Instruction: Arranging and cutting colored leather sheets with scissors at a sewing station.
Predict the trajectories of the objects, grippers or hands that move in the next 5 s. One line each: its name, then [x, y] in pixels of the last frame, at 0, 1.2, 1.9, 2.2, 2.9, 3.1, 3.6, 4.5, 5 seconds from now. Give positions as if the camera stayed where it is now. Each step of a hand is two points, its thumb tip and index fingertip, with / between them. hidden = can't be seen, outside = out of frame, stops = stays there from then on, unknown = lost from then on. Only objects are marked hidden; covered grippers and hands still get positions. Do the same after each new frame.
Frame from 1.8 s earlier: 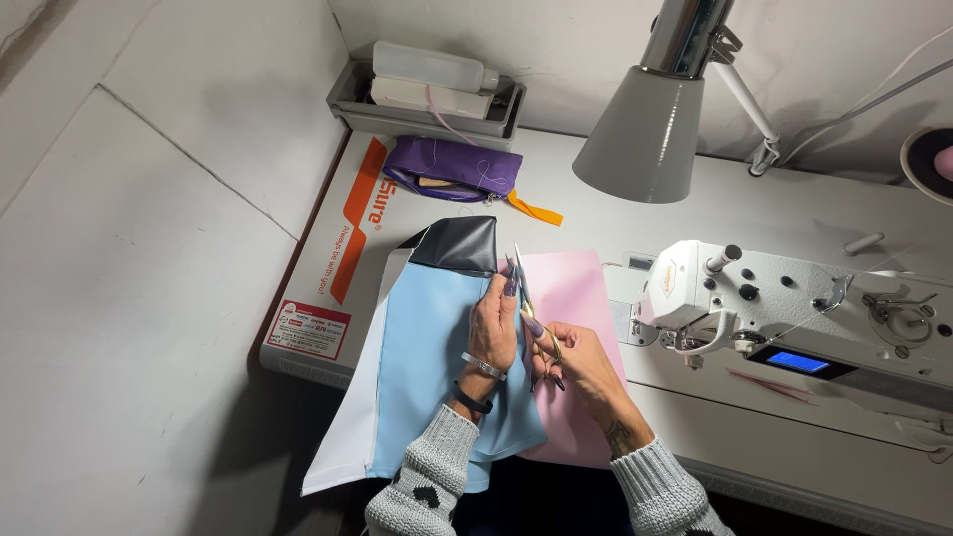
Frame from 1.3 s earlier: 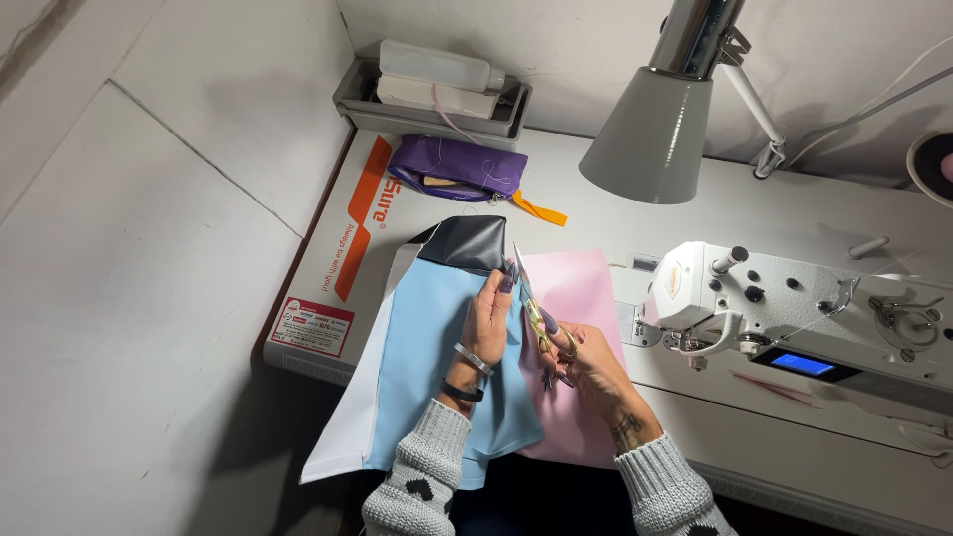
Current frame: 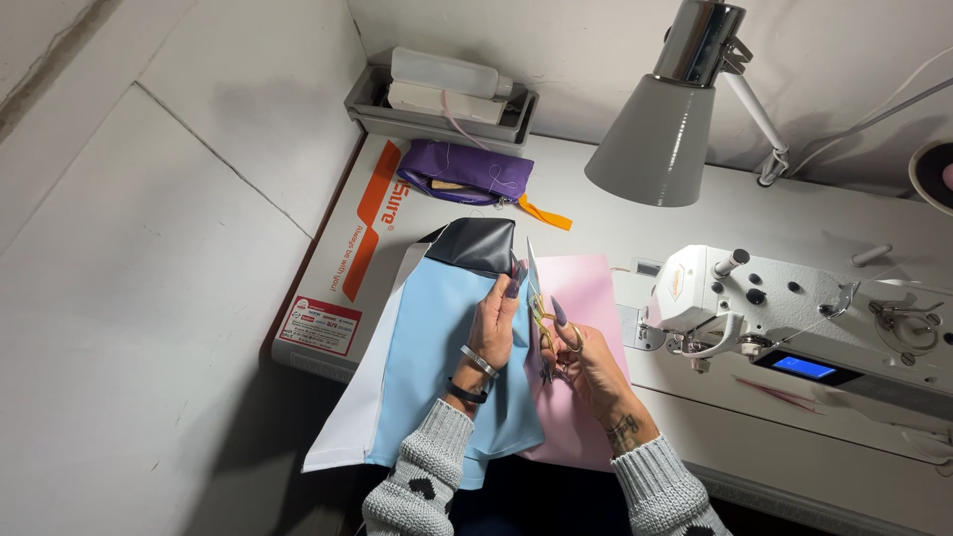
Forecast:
gold-handled scissors: [541, 313] [552, 314] [574, 328] [588, 335] [567, 340] [571, 343] [573, 346] [552, 339] [550, 318]
pink leather sheet: [581, 320] [581, 320] [581, 320] [581, 320] [588, 389] [569, 390] [589, 334] stops
blue, white and black leather patchwork: [436, 353] [429, 353] [439, 360] [444, 359] [428, 360] [423, 362] [424, 365] [432, 367] [442, 373]
left hand: [514, 289]/[519, 303] [543, 304]/[518, 306] [571, 336]/[526, 309] [578, 327]/[536, 303] [526, 297]/[521, 268] [541, 299]/[524, 273] [523, 297]/[519, 297] [515, 297]/[510, 306] [527, 304]/[523, 319]
right hand: [556, 312]/[548, 339] [579, 314]/[559, 346] [612, 330]/[582, 360] [632, 337]/[596, 371] [601, 344]/[581, 367] [601, 352]/[584, 368] [603, 354]/[586, 374] [570, 350]/[559, 380] [571, 315]/[557, 348]

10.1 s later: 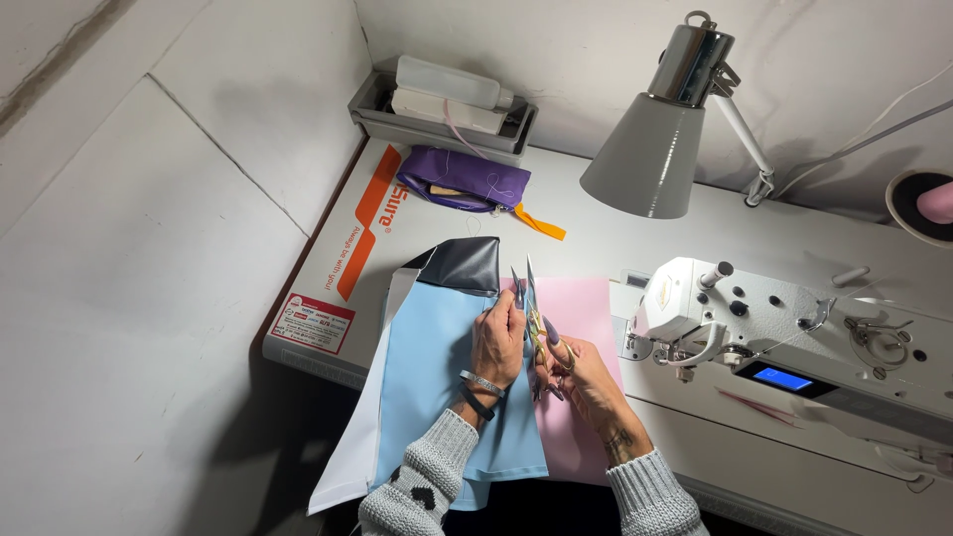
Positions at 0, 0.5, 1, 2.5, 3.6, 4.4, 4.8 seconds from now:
gold-handled scissors: [535, 320] [533, 320] [533, 319] [535, 318] [591, 425] [605, 429] [616, 404]
pink leather sheet: [578, 337] [578, 337] [578, 337] [578, 337] [528, 382] [506, 386] [493, 385]
blue, white and black leather patchwork: [430, 372] [431, 371] [431, 371] [431, 368] [407, 325] [396, 295] [394, 305]
left hand: [516, 303]/[518, 315] [514, 306]/[518, 315] [513, 305]/[517, 312] [513, 304]/[519, 305] [446, 339]/[444, 285] [509, 321]/[514, 299] [482, 333]/[493, 316]
right hand: [548, 331]/[542, 358] [548, 332]/[541, 358] [549, 332]/[540, 357] [553, 331]/[542, 357] [601, 450]/[611, 471] [622, 445]/[616, 470] [628, 431]/[618, 447]

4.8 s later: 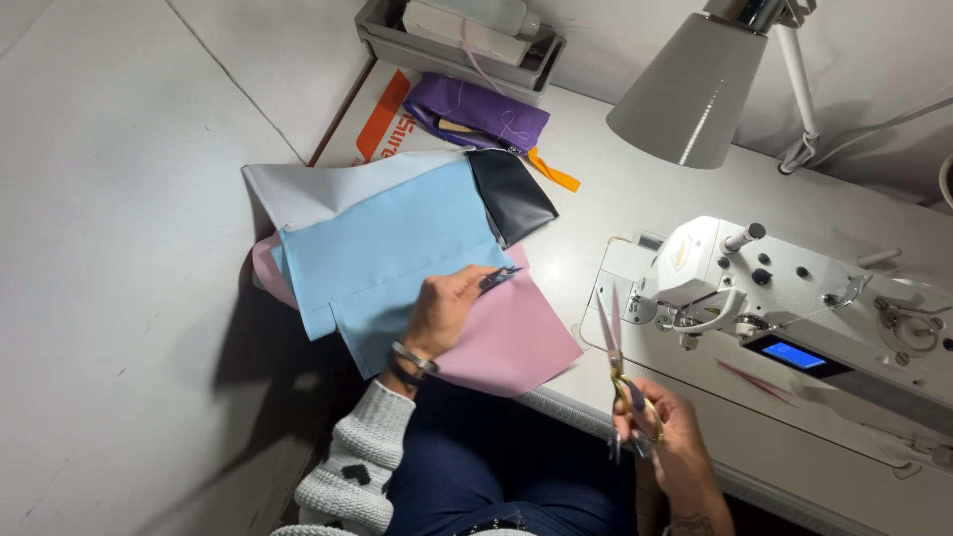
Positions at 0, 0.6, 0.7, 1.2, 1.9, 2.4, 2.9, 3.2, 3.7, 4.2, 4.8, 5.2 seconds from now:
gold-handled scissors: [618, 372] [635, 376] [606, 377] [661, 414] [712, 472] [696, 457] [649, 472] [664, 493] [600, 424] [576, 418] [582, 410] [588, 404]
pink leather sheet: [491, 339] [466, 233] [519, 277] [523, 384] [470, 389] [476, 295] [475, 231] [475, 206] [469, 245] [441, 271] [439, 273] [452, 292]
blue, white and black leather patchwork: [395, 246] [486, 69] [419, 207] [475, 269] [493, 269] [597, 331] [500, 359] [456, 372] [339, 322] [336, 377] [338, 382] [395, 421]
left hand: [485, 285]/[499, 269] [393, 197]/[416, 162] [460, 231]/[475, 198] [555, 448]/[571, 425] [518, 427]/[551, 410] [485, 215]/[465, 207] unknown
right hand: [627, 401]/[613, 415] [651, 420]/[630, 412] [611, 409]/[607, 411] [663, 455]/[660, 464] [706, 524]/[710, 517] [718, 518]/[689, 505] outside/[660, 522] outside/[668, 535] [620, 448]/[610, 471] [600, 436]/[587, 460] [619, 426]/[588, 447] [637, 415]/[596, 442]

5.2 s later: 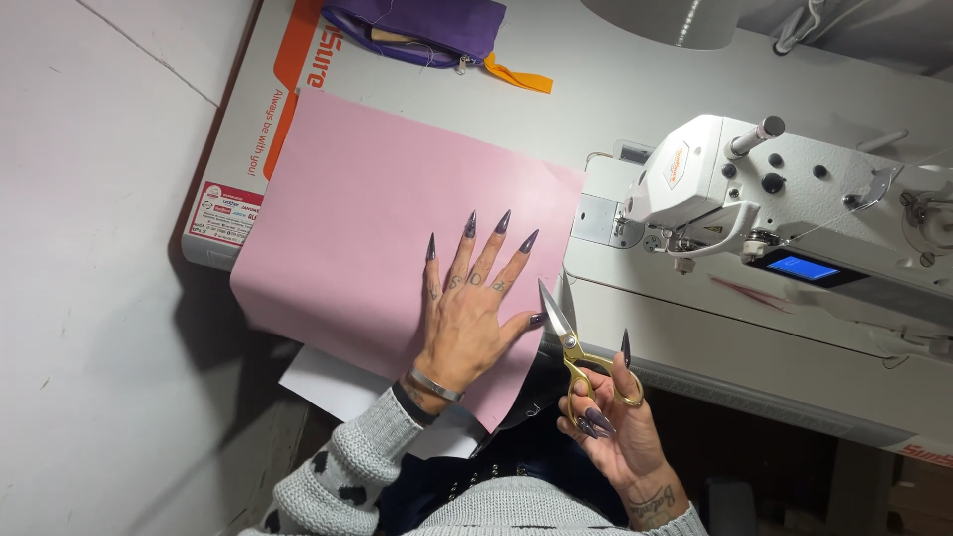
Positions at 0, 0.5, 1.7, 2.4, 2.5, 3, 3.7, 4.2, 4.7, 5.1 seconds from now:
gold-handled scissors: [573, 350] [572, 346] [563, 350] [566, 348] [566, 348] [565, 354] [561, 346] [558, 345] [558, 345] [623, 333]
blue, white and black leather patchwork: [365, 395] [366, 394] [374, 400] [374, 400] [374, 400] [374, 400] [374, 400] [374, 400] [374, 400] [437, 418]
right hand: [626, 356]/[585, 388] [624, 353]/[584, 384] [562, 374]/[556, 381] [611, 364]/[574, 388] [611, 363]/[574, 386] [600, 370]/[570, 388] [605, 364]/[568, 387] [583, 367]/[557, 383] [595, 366]/[565, 387] [623, 391]/[642, 366]

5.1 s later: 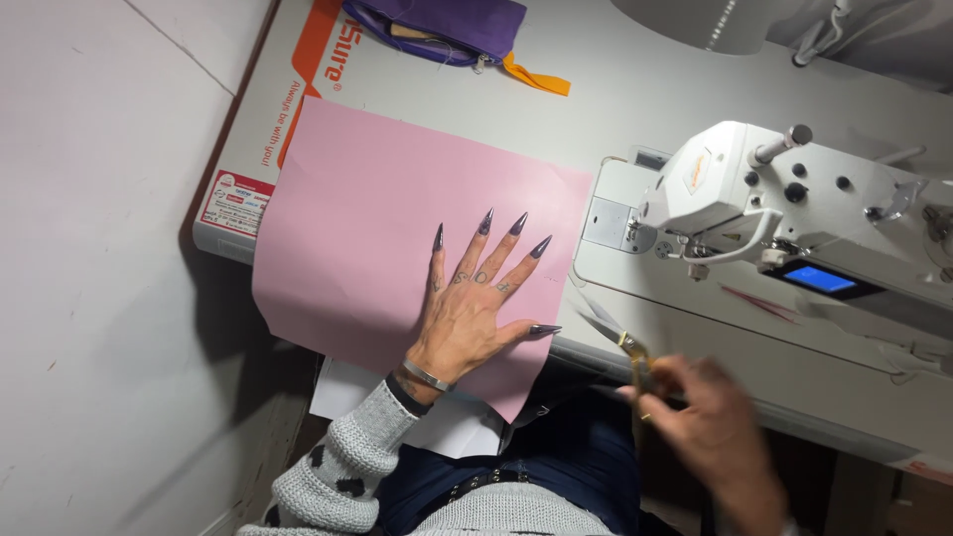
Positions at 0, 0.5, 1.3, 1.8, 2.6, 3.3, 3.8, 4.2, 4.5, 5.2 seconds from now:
gold-handled scissors: [630, 345] [642, 317] [639, 368] [669, 392] [639, 419] [570, 455] [641, 413] [592, 389] [585, 384] [594, 358]
pink leather sheet: [420, 256] [427, 243] [417, 262] [423, 269] [423, 269] [433, 269] [483, 215] [432, 180] [437, 179] [453, 154]
blue, white and black leather patchwork: [439, 421] [439, 426] [464, 457] outside stops
left hand: [542, 328]/[539, 254] [519, 354]/[554, 295] [520, 348]/[529, 325] [450, 386]/[497, 391] [446, 367]/[477, 370] [346, 369]/[390, 368] [389, 158]/[375, 160] [479, 159]/[501, 141] [511, 291]/[541, 268] [545, 254]/[564, 216]
right hand: [627, 404]/[647, 379] [691, 355]/[684, 318] [645, 429]/[661, 411] [662, 455]/[677, 445] [633, 482]/[650, 471] [583, 511]/[615, 494] [645, 480]/[664, 464] [595, 435]/[623, 430] [587, 432]/[623, 433] [599, 405]/[632, 399]

